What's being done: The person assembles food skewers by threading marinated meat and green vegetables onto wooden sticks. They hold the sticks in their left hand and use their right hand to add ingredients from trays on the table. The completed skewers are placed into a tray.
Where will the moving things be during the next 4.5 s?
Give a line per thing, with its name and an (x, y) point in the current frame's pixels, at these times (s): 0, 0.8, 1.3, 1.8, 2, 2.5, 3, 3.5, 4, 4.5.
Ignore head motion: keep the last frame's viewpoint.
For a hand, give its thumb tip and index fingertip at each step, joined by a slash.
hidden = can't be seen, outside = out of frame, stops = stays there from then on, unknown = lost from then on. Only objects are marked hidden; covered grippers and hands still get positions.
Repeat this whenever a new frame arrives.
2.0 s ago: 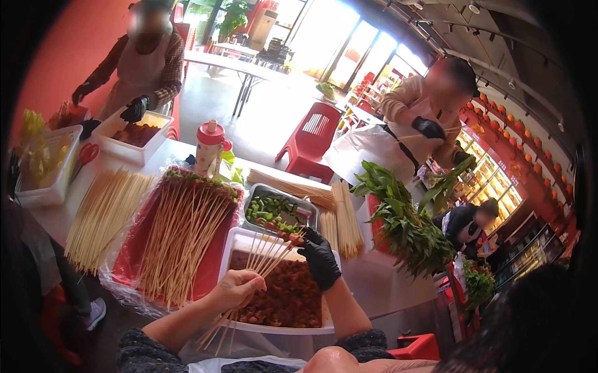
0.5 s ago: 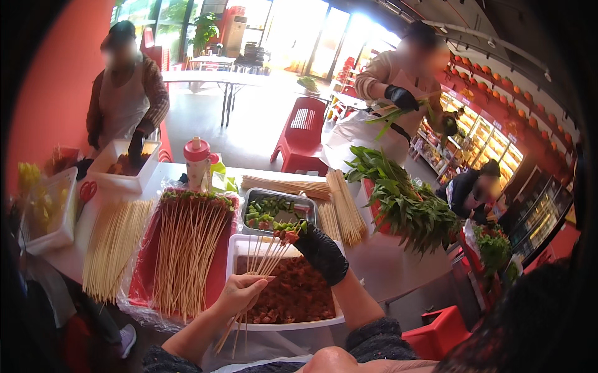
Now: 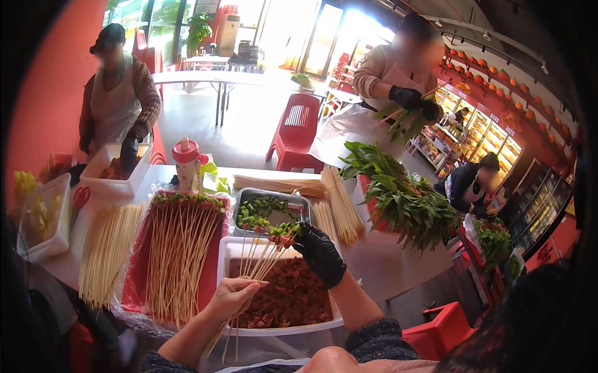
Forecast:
bunch of meat and pepper skewers: (250, 274) (247, 273) (247, 266) (237, 259) (234, 260) (242, 266) (247, 269) stops
green pepper piece: (296, 230) (287, 240) (286, 237) hidden hidden hidden hidden hidden hidden hidden
green pepper piece: hidden hidden hidden hidden hidden (293, 215) (292, 225) (292, 225) (288, 231) (284, 234)
left hand: (256, 284)/(265, 285) (254, 283)/(262, 285) (253, 284)/(260, 279) (241, 277)/(248, 273) (246, 279)/(251, 274) (252, 282)/(258, 277) stops
right hand: (306, 229)/(298, 225) (293, 236)/(287, 236) (293, 236)/(288, 234) (279, 208)/(278, 204) (285, 222)/(286, 221) (298, 217)/(294, 213) (295, 234)/(289, 225) (298, 230)/(292, 223) (294, 232)/(289, 229) (287, 237)/(282, 235)

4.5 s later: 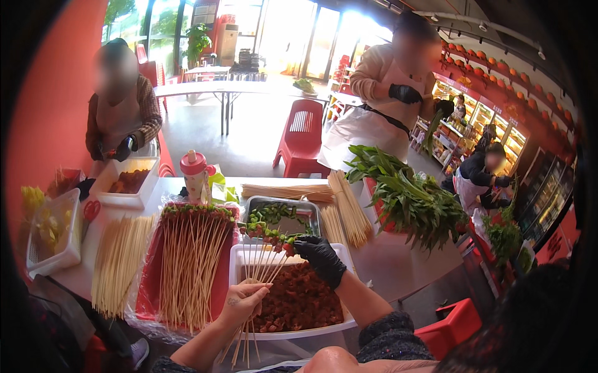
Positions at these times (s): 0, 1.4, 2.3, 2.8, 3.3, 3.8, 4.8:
bunch of meat and pepper skewers: (258, 276) (185, 253) (174, 254) (165, 252) hidden hidden hidden
left hand: (264, 290)/(270, 287) (188, 260)/(190, 245) (176, 259)/(167, 234) (168, 251)/(167, 231) (164, 256)/(156, 231) (171, 262)/(166, 240) (190, 251)/(184, 250)
right hand: (296, 242)/(291, 241) (303, 226)/(298, 228) (302, 228)/(296, 228) (301, 230)/(296, 230) (300, 230)/(295, 231) stops

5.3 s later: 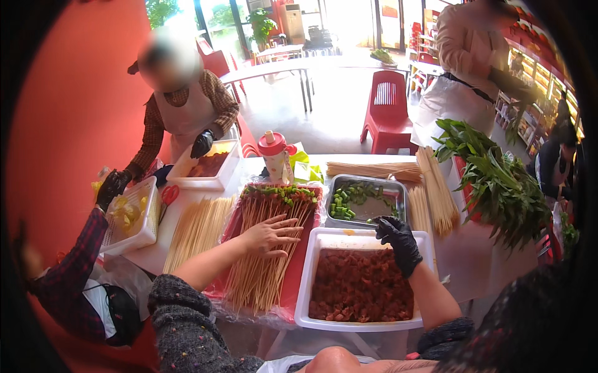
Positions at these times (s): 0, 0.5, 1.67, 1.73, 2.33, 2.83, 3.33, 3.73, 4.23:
bundle of bare wooden skewers: hidden hidden hidden hidden hidden (194, 243) (177, 234) (170, 213) (142, 236)
left hand: (289, 256)/(303, 239) (288, 252)/(301, 236) (275, 209)/(269, 210) (276, 208)/(269, 210) (279, 225)/(268, 228) (204, 239)/(192, 240) (177, 232)/(174, 233) (168, 223)/(157, 217) (148, 244)/(143, 242)

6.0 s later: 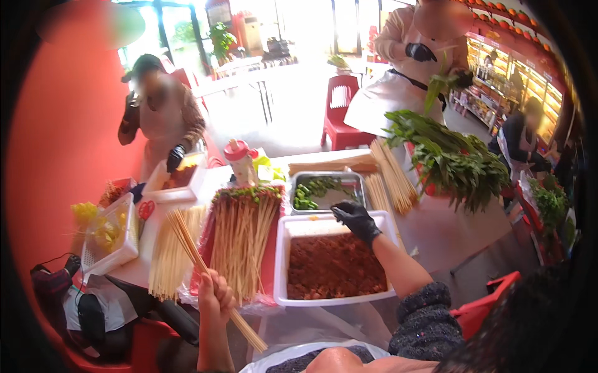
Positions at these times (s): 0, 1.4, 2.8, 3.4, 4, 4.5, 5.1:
bundle of bare wooden skewers: (211, 278) (285, 259) (287, 268) (288, 269) (292, 267) (298, 275) (290, 263)
marinated meat chunk: hidden hidden (346, 225) hidden hidden hidden (318, 225)
left hand: (198, 275)/(211, 282) (286, 272)/(290, 280) (296, 286)/(291, 289) (298, 285)/(294, 286) (301, 282)/(296, 283) (309, 285)/(306, 287) (299, 280)/(295, 282)
right hand: (333, 209)/(331, 210) (342, 269)/(345, 262) (354, 221)/(349, 218) (352, 224)/(348, 222) (344, 232)/(341, 231) (338, 232)/(336, 231) (347, 224)/(342, 223)

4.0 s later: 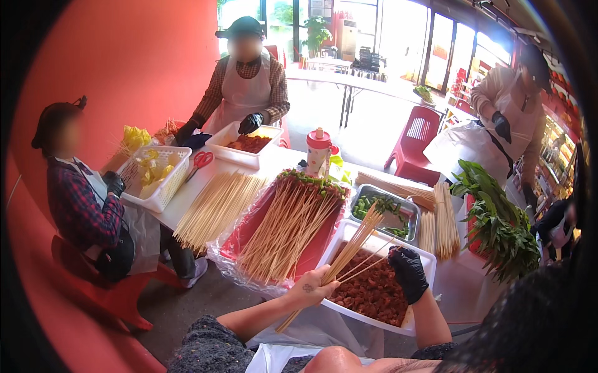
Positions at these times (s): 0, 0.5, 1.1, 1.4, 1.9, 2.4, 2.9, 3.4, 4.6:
marinated meat chunk: hidden hidden hidden hidden (392, 253) (403, 245) (403, 245) (402, 245) (399, 242)
right hand: (393, 253)/(391, 251) (388, 251)/(386, 250) (398, 248)/(394, 244) (395, 268)/(392, 264) (394, 255)/(391, 253) (411, 246)/(406, 242) (412, 245)/(405, 241) (410, 246)/(406, 240) (402, 249)/(403, 240)

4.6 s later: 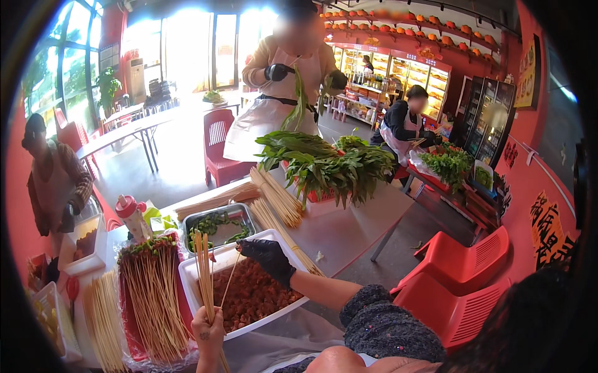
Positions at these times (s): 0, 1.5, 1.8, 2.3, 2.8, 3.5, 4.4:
left hand: (218, 312)/(219, 313) (225, 313)/(223, 313) (223, 313)/(223, 313) (225, 311)/(225, 311) (217, 309)/(226, 312) (220, 309)/(231, 308) (224, 310)/(229, 314)
right hand: (245, 250)/(241, 243) (253, 244)/(246, 240) (250, 246)/(245, 242) (243, 252)/(236, 246) (245, 251)/(239, 250) (261, 254)/(258, 251) (262, 259)/(259, 254)

